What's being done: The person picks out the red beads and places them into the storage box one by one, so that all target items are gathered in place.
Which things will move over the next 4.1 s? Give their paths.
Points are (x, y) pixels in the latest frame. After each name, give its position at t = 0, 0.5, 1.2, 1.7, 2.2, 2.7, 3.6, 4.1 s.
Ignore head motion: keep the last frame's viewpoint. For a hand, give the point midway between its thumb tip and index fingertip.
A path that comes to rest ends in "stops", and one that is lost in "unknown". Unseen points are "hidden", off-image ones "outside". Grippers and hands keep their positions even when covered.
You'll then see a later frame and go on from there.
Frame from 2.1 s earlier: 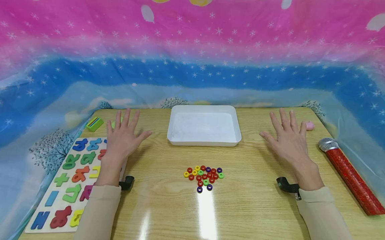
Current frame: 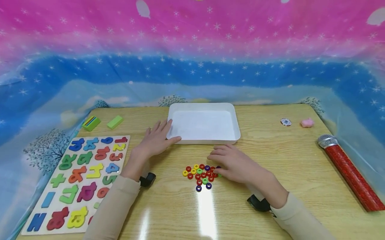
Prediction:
red bead: (212, 169) (212, 169) (212, 167) (214, 166) (216, 145) (208, 129) stops
right hand: (211, 163) (210, 167) (212, 168) (212, 167) (215, 147) (208, 130) (204, 128) (200, 153)

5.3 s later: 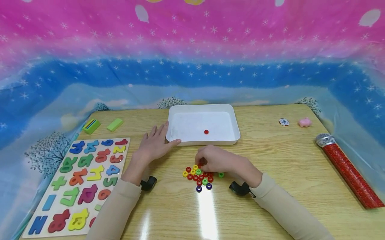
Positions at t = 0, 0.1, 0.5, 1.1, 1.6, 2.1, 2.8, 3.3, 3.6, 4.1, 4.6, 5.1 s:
red bead: (200, 165) (200, 164) (203, 145) (214, 130) stops
red bead: (211, 179) (211, 179) (211, 179) (211, 179) (211, 179) (211, 179) (211, 179) (211, 179) (211, 179) (206, 177) (203, 177) (201, 174)
right hand: (199, 167) (200, 166) (204, 148) (214, 132) (215, 132) (210, 133) (203, 172) (206, 177) (206, 176) (203, 175) stops

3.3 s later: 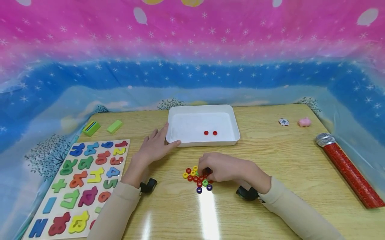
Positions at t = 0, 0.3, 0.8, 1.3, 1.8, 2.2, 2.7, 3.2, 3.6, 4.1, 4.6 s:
red bead: (211, 181) (211, 181) (206, 178) (203, 178) (201, 175) (197, 152) (196, 127) (196, 129) stops
right hand: (206, 178) (206, 178) (203, 176) (204, 177) (201, 176) (198, 154) (196, 129) (197, 130) (198, 131) (202, 151) (205, 173)

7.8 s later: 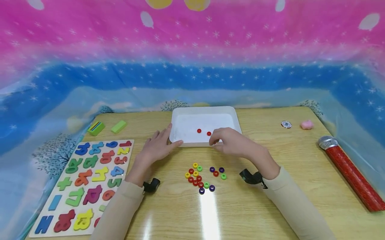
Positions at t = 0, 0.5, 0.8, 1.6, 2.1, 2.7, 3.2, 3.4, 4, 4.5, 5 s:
red bead: (216, 173) (216, 173) (216, 171) (215, 168) (209, 147) (214, 127) (213, 130) stops
right hand: (213, 147) (216, 173) (216, 175) (215, 172) (209, 150) (212, 129) (212, 129) (210, 132) (202, 167) (200, 181) (201, 182)

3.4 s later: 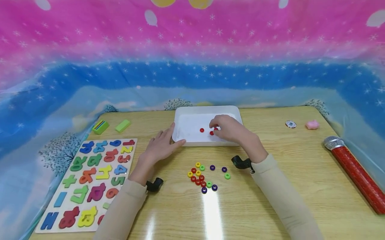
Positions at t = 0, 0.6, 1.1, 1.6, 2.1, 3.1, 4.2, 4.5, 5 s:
red bead: (202, 177) (202, 177) (202, 177) (203, 178) (204, 170) (214, 133) (215, 136) stops
right hand: (213, 131) (205, 165) (202, 179) (203, 180) (205, 173) (214, 136) (198, 152) (193, 167) (193, 173)

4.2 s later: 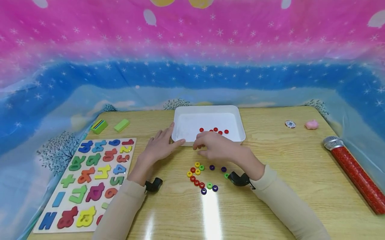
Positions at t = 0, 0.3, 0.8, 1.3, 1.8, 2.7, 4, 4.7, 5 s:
red bead: (193, 169) (193, 169) (192, 169) (194, 160) (203, 131) hidden (206, 136) stops
red bead: (202, 185) (202, 185) (202, 185) (202, 185) (202, 185) (202, 185) (203, 186) (204, 182) (204, 165)
right hand: (198, 152) (193, 168) (192, 173) (193, 163) (201, 135) (204, 135) (204, 187) (204, 185) (205, 169)

